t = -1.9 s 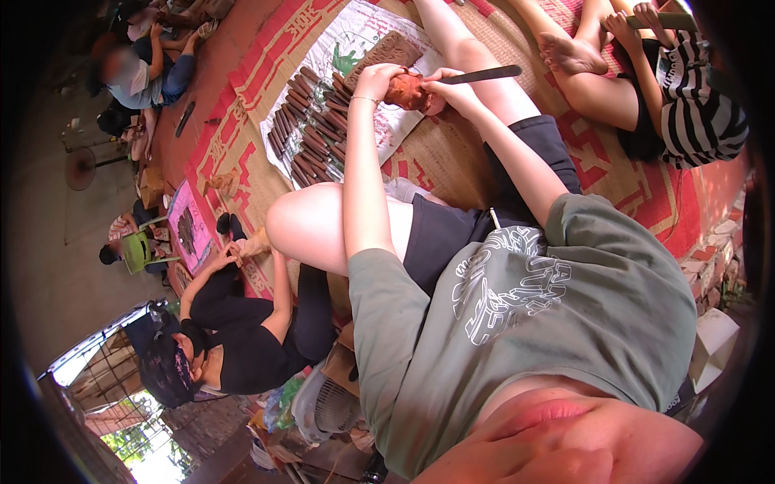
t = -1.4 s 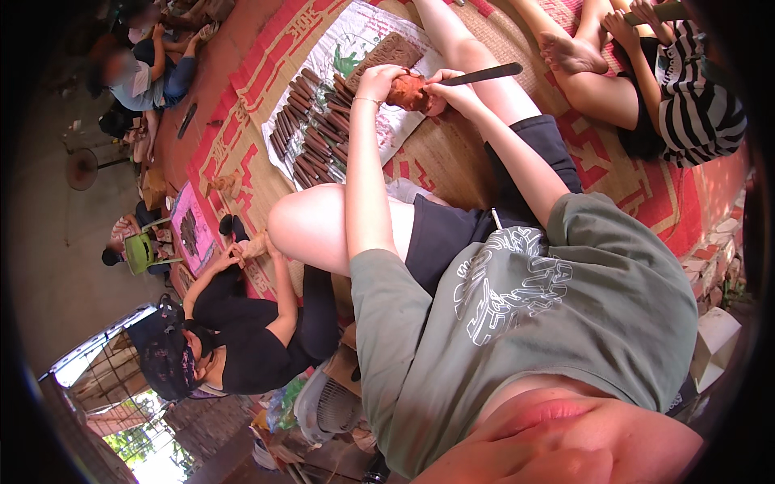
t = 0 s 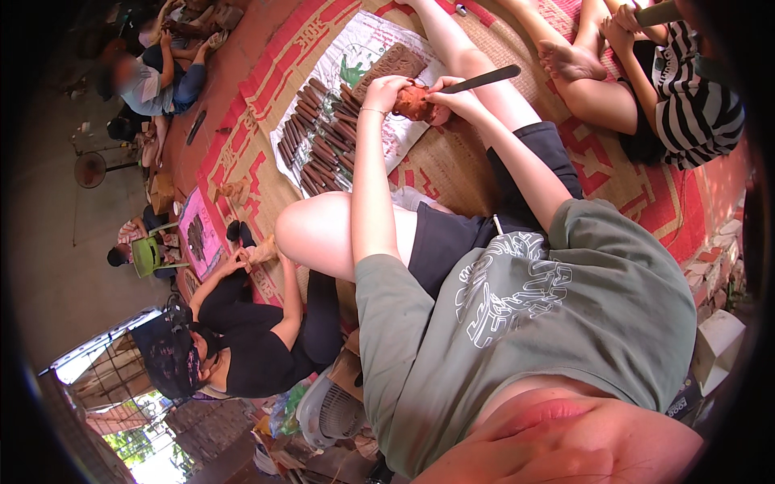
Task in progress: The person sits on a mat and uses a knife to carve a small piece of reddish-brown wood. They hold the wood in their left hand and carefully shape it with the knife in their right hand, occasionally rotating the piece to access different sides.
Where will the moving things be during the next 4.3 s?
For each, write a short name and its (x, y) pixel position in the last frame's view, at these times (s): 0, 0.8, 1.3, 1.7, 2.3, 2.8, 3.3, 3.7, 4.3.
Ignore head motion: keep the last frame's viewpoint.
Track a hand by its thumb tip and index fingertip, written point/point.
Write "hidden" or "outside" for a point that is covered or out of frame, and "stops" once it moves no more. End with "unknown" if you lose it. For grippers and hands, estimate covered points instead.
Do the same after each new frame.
left hand: (405, 81)/(410, 82) (406, 80)/(412, 81) (406, 79)/(412, 82) (406, 80)/(413, 80) (407, 81)/(409, 81) (406, 82)/(411, 83) (409, 79)/(416, 81) (406, 79)/(411, 82) (399, 106)/(408, 106)

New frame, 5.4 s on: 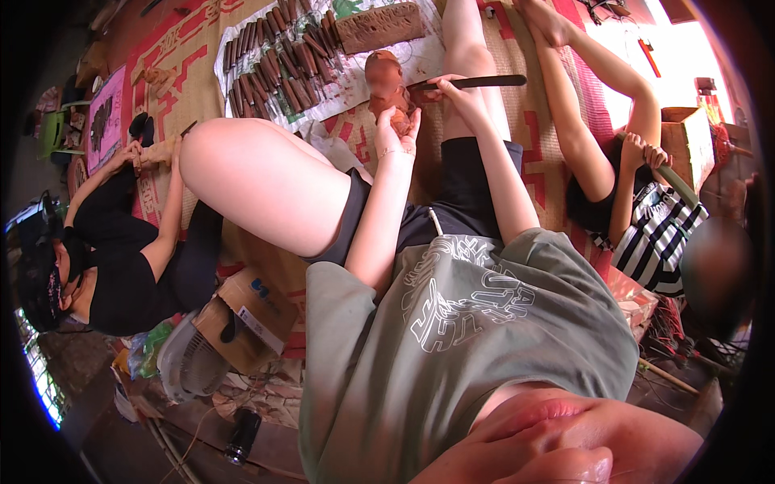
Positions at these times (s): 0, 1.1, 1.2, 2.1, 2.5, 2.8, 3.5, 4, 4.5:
long dark carving knife: (472, 82) (439, 52) (439, 54) (442, 58) (447, 58) (450, 56) (449, 57) (442, 56) (446, 38)
left hand: (390, 105)/(395, 105) (422, 112)/(428, 109) (422, 113)/(428, 110) (429, 116)/(427, 117) (427, 115)/(427, 117) (422, 113)/(424, 120) (422, 114)/(428, 121) (420, 113)/(424, 119) (420, 108)/(424, 116)
right hand: (435, 84)/(430, 80) (419, 90)/(429, 93) (418, 92)/(430, 93) (421, 99)/(430, 93) (422, 97)/(425, 91) (420, 92)/(422, 87) (420, 89)/(423, 85) (416, 92)/(420, 87) (435, 75)/(432, 77)

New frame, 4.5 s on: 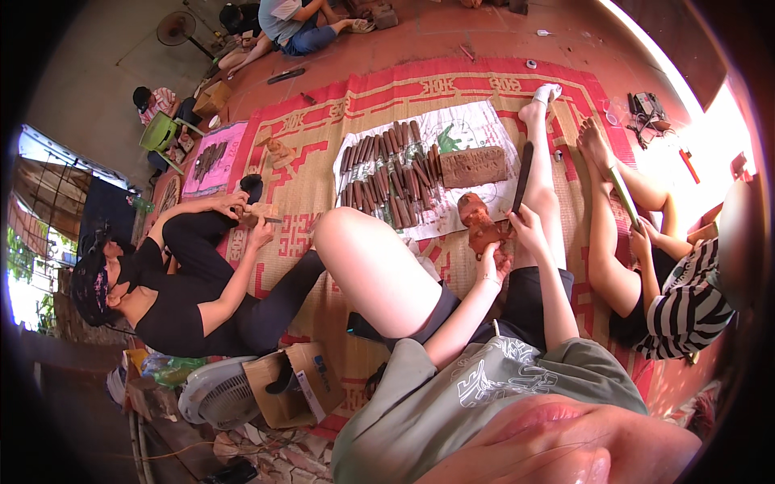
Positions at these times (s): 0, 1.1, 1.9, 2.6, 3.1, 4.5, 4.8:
long dark carving knife: (522, 181) (518, 233) (520, 210) (523, 201) (511, 193) (514, 186) (519, 190)
left hand: (498, 240)/(500, 247) (477, 228)/(492, 236) (478, 235)/(486, 237) (481, 236)/(475, 238) (490, 238)/(483, 243) (495, 240)/(477, 242) (499, 242)/(479, 238)
right hand: (511, 213)/(509, 214) (546, 230)/(544, 236) (501, 220)/(498, 229) (499, 224)/(503, 218) (491, 221)/(496, 216) (494, 217)/(497, 209) (497, 218)/(499, 208)

